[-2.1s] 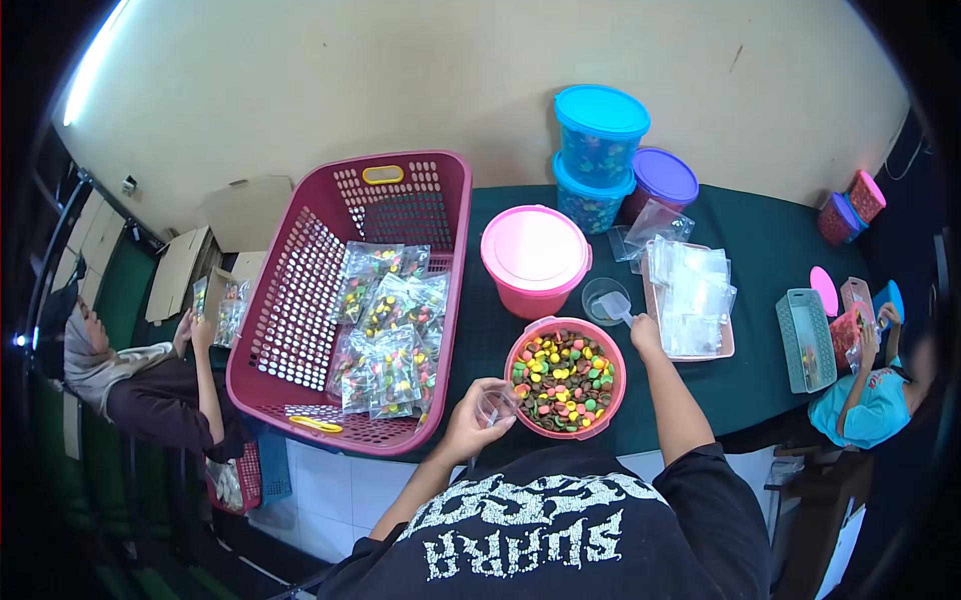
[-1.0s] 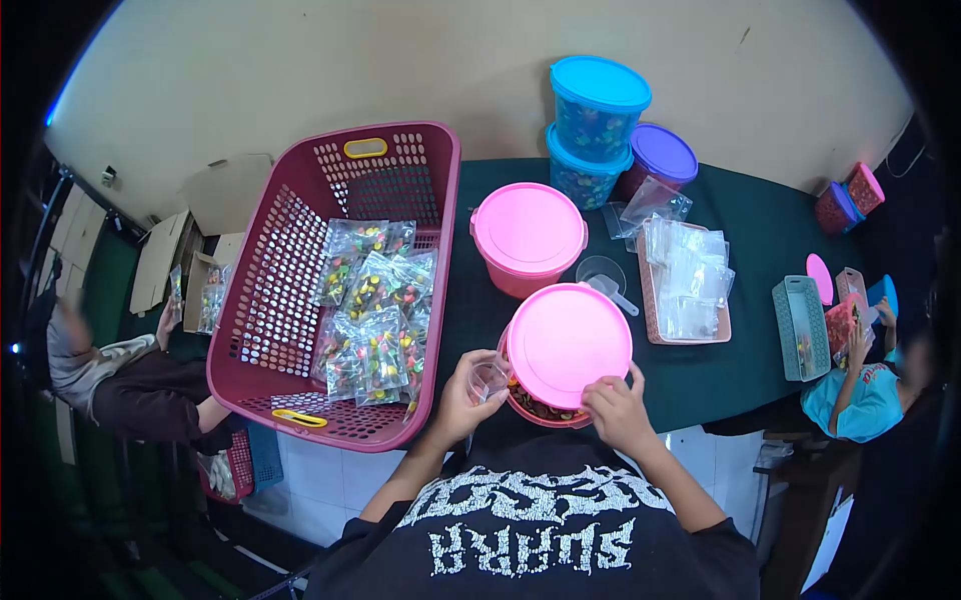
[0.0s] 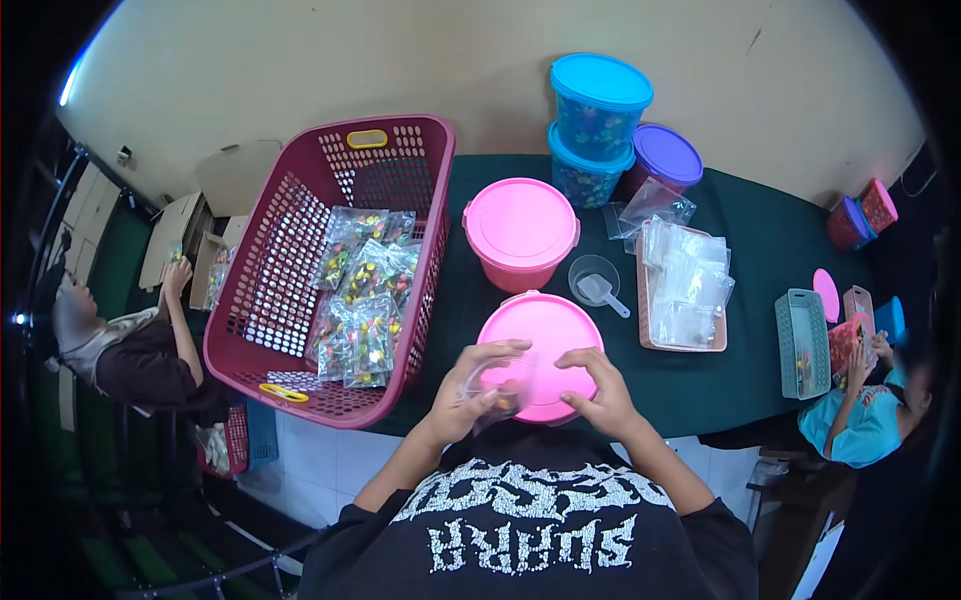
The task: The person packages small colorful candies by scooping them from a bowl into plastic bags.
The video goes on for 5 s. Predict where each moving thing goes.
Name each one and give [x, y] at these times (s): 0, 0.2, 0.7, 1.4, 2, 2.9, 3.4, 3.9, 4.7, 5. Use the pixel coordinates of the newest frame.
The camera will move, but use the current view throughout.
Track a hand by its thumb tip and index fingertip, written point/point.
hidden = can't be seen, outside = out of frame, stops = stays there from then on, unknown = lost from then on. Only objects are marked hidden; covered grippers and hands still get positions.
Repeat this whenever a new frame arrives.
clear zip bag for candies: [500, 390] [560, 392] [613, 410] [634, 406] [634, 408] [642, 391] [650, 381] [644, 386] [624, 392] [622, 386]
left hand: [498, 390]/[505, 342] [571, 408]/[578, 370] [634, 403]/[625, 399] [657, 396]/[644, 393] [667, 404]/[658, 400] [666, 399]/[661, 399] [669, 402]/[655, 385] [665, 400]/[666, 391] [653, 401]/[649, 401] [654, 399]/[651, 398]
right hand: [558, 398]/[564, 376] [570, 410]/[573, 375] [653, 404]/[653, 394] [682, 394]/[682, 391] [671, 403]/[671, 395] [683, 372]/[685, 368] [690, 390]/[703, 381] [677, 395]/[694, 378] [661, 392]/[665, 385] [664, 385]/[669, 378]

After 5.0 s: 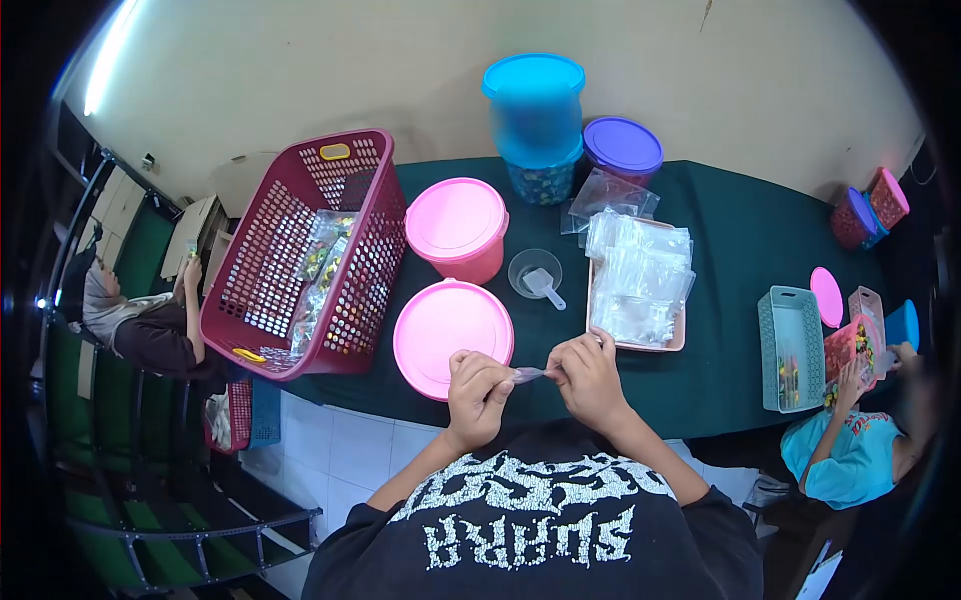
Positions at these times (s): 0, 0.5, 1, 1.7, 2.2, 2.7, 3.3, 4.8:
clear zip bag for candies: [527, 375] [504, 389] [526, 336] [515, 314] [447, 320] [265, 257] [310, 314] [310, 314]
left hand: [513, 381]/[512, 380] [458, 320]/[478, 341] [509, 352]/[518, 352] [511, 371]/[519, 374] [405, 352]/[405, 346] [234, 281]/[232, 259] [205, 278]/[215, 270] [622, 359]/[622, 327]
right hand: [549, 373]/[553, 365] [522, 406]/[516, 352] [523, 370]/[527, 350] [530, 373]/[527, 387] [422, 366]/[419, 341] [244, 271]/[260, 236] [276, 222]/[293, 235] [648, 328]/[666, 321]

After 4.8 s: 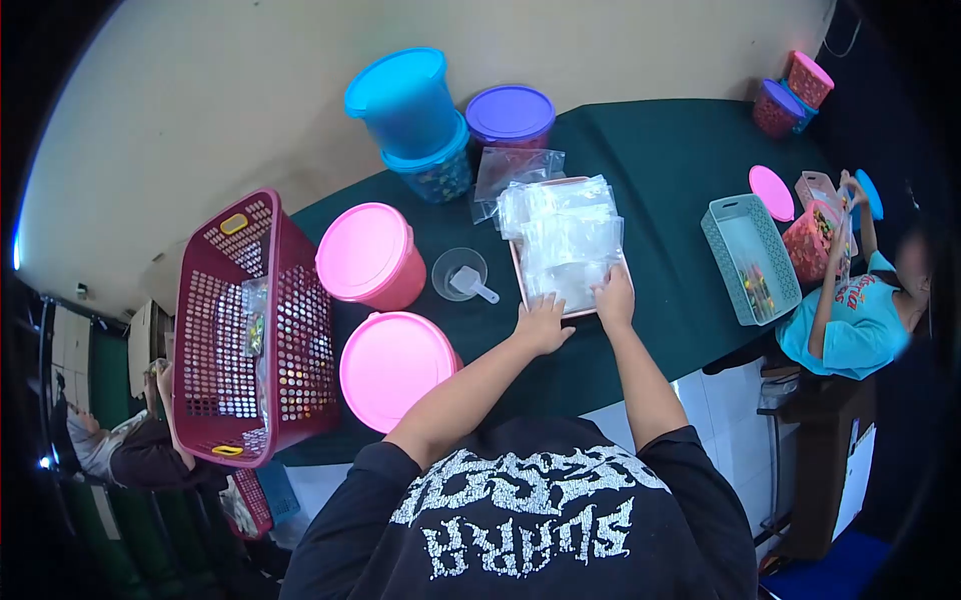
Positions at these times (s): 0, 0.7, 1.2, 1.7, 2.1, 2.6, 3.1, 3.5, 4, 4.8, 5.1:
clear zip bag for candies: [571, 285] [556, 308] [423, 335] [459, 340] [513, 394] [516, 398] [498, 396] [477, 400] [393, 428] [357, 446] [349, 442]
left hand: [573, 330]/[563, 297] [550, 368]/[524, 266] [471, 371]/[425, 287] [453, 358]/[416, 310] [540, 437]/[512, 342] [539, 423]/[510, 346] [520, 415]/[487, 356] [498, 416]/[465, 367] [415, 426]/[380, 397] [372, 449]/[353, 409] [364, 441]/[346, 411]
right hand: [591, 288]/[608, 275] [599, 298]/[568, 295] [566, 326]/[533, 317] [524, 368]/[512, 364] [521, 393]/[514, 406] [507, 402]/[514, 401] [504, 379]/[524, 393] [463, 410]/[458, 373] [397, 416]/[396, 405] [364, 449]/[350, 422] [360, 440]/[352, 420]

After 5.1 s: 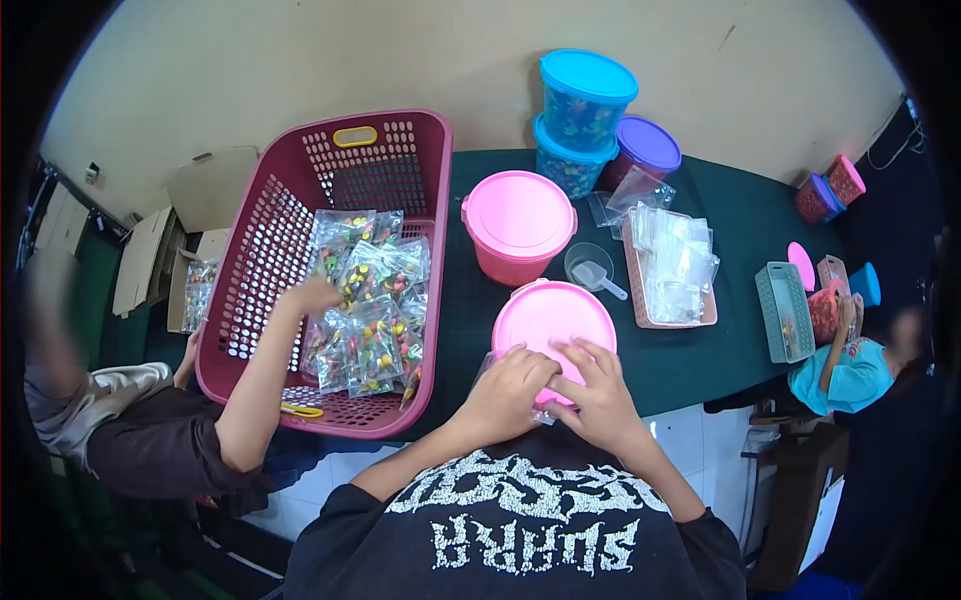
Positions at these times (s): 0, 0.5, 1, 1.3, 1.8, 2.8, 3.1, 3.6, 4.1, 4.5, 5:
clear plastic scoop: [596, 277] [596, 277] [596, 276] [596, 275] [595, 273] [572, 372] [559, 367] [558, 366] [549, 364] [531, 384] [586, 329]
round pink lid: [554, 336] [554, 343] [546, 248] [519, 208] stops
clear zip bag for candies: [538, 408] [491, 359] [486, 393] [478, 394] [486, 391] [503, 370] [492, 372] [512, 379] [533, 367] [529, 387] [499, 364]
left hand: [551, 407]/[555, 371] [512, 370]/[487, 327] [504, 399]/[490, 358] [494, 406]/[479, 363] [504, 397]/[483, 360] [521, 378]/[506, 347] [510, 379]/[496, 348] [518, 385]/[515, 343] [550, 388]/[549, 334] [544, 413]/[562, 376] [517, 377]/[511, 349]
right hand: [554, 405]/[554, 381] [566, 410]/[571, 402] [556, 310]/[563, 300] [529, 254]/[531, 244] [609, 284]/[619, 279] [590, 369]/[606, 376] [583, 368]/[598, 378] [592, 358]/[606, 369] [559, 366]/[571, 346] [555, 391]/[559, 378] [605, 332]/[616, 329]

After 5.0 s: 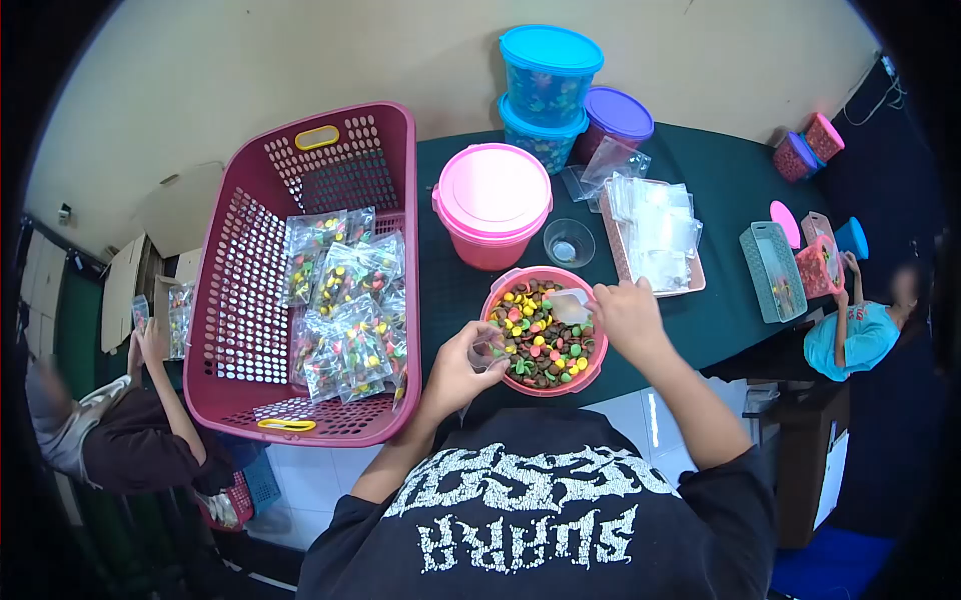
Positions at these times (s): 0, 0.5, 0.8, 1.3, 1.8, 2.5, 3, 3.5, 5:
clear plastic scoop: [572, 307] [537, 328] [532, 322] [526, 333] [528, 335] [538, 363] [493, 396] [583, 347] [544, 353]
clear zip bag for candies: [486, 354] [476, 358] [477, 356] [478, 356] [472, 355] [505, 370] [492, 409] [480, 364] [477, 361]
left hand: [506, 365]/[496, 336] [494, 369]/[473, 332] [496, 369]/[474, 333] [496, 369]/[476, 331] [492, 363]/[468, 326] [513, 382]/[511, 329] [524, 412]/[543, 360] [501, 374]/[491, 344] [498, 370]/[482, 340]
right hand: [592, 309]/[603, 305] [566, 349]/[567, 344] [556, 347]/[558, 340] [543, 358]/[547, 352] [563, 340]/[570, 347] [569, 343]/[588, 344] [529, 396]/[537, 379] [595, 344]/[610, 334] [573, 352]/[580, 359]

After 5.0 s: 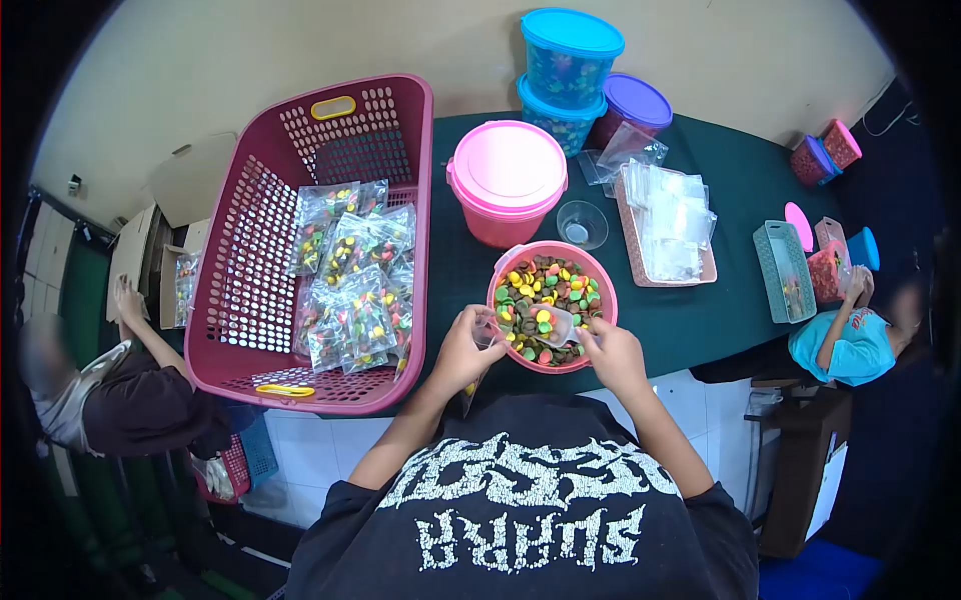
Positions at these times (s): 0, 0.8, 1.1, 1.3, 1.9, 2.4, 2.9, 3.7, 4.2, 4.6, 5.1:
clear plastic scoop: [553, 325] [543, 336] [523, 331] [515, 346] [593, 258] [590, 230] stops
round pink lid: [509, 163] [509, 163] [509, 163] [509, 163] [509, 163] [509, 163] [509, 163] [568, 292] [546, 307] [552, 302] [595, 285]
clear zip bag for candies: [483, 336] [533, 345] [504, 369] [505, 374] [491, 362] [510, 346] [497, 366] [495, 346] [481, 347] [498, 343] [626, 302]
left hand: [504, 346]/[490, 314] [542, 361]/[547, 310] [536, 371]/[558, 333] [533, 389]/[573, 332] [497, 349]/[535, 307] [499, 316]/[501, 281] [494, 350]/[472, 310] [499, 330]/[478, 289] [489, 338]/[471, 293] [508, 339]/[483, 298] [636, 321]/[614, 287]
right hand: [581, 332]/[588, 340] [553, 317]/[577, 309] [566, 333]/[578, 328] [548, 357]/[558, 347] [632, 244]/[668, 244] [607, 232]/[612, 238] [576, 203]/[573, 185] [567, 367]/[568, 351] [579, 372]/[573, 363] [606, 345]/[599, 336] [642, 317]/[638, 283]

